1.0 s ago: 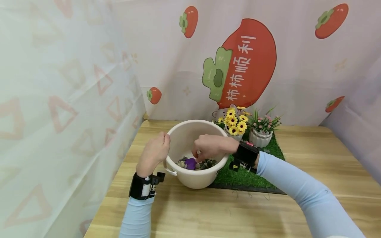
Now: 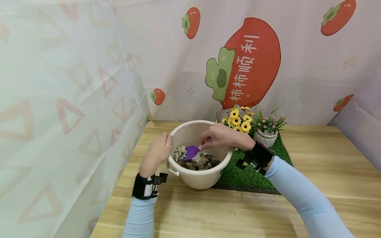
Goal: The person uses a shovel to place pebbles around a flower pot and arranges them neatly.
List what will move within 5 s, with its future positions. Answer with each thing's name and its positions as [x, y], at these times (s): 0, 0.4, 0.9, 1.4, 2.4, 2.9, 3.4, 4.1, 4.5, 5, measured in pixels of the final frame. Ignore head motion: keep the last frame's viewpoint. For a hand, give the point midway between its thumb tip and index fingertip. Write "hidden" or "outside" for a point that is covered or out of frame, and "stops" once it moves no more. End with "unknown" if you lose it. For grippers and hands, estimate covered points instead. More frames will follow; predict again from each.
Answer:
purple shovel with pink handle: [197, 150] [198, 147] [200, 146] [202, 145] [216, 138] [227, 133] [236, 130] [256, 133] [264, 136] [274, 139]
scoopful of pebbles: [180, 152] [180, 147] [180, 145] [183, 145] [197, 136] [207, 131] [216, 127] [235, 128] [243, 131] [254, 131]
right hand: [199, 150] [201, 149] [204, 147] [207, 148] [222, 140] [234, 136] [245, 133] [266, 137] [275, 140] [284, 142]

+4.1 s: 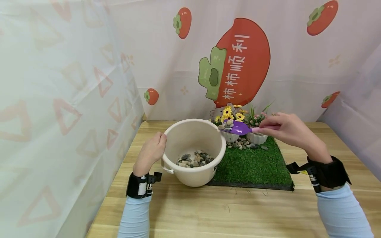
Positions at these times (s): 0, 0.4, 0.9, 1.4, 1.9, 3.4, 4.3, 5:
purple shovel with pink handle: [247, 130] [255, 133] [265, 135] [271, 139] [277, 144] [281, 147] [290, 145] [298, 144]
scoopful of pebbles: [227, 125] [235, 128] [245, 128] [252, 131] [258, 136] [265, 143] [262, 146] [262, 146]
right hand: [257, 133] [266, 136] [274, 138] [279, 141] [284, 147] [287, 150] [296, 147] [301, 146]

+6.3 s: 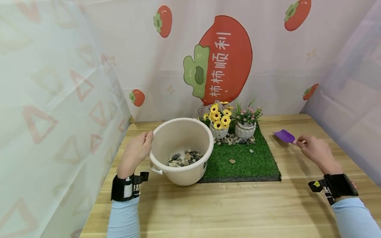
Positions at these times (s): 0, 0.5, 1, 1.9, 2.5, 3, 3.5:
purple shovel with pink handle: [292, 140] [292, 140] [292, 145] [300, 144] stops
right hand: [296, 143] [294, 144] [290, 150] [256, 140] [214, 131] [202, 130] unknown

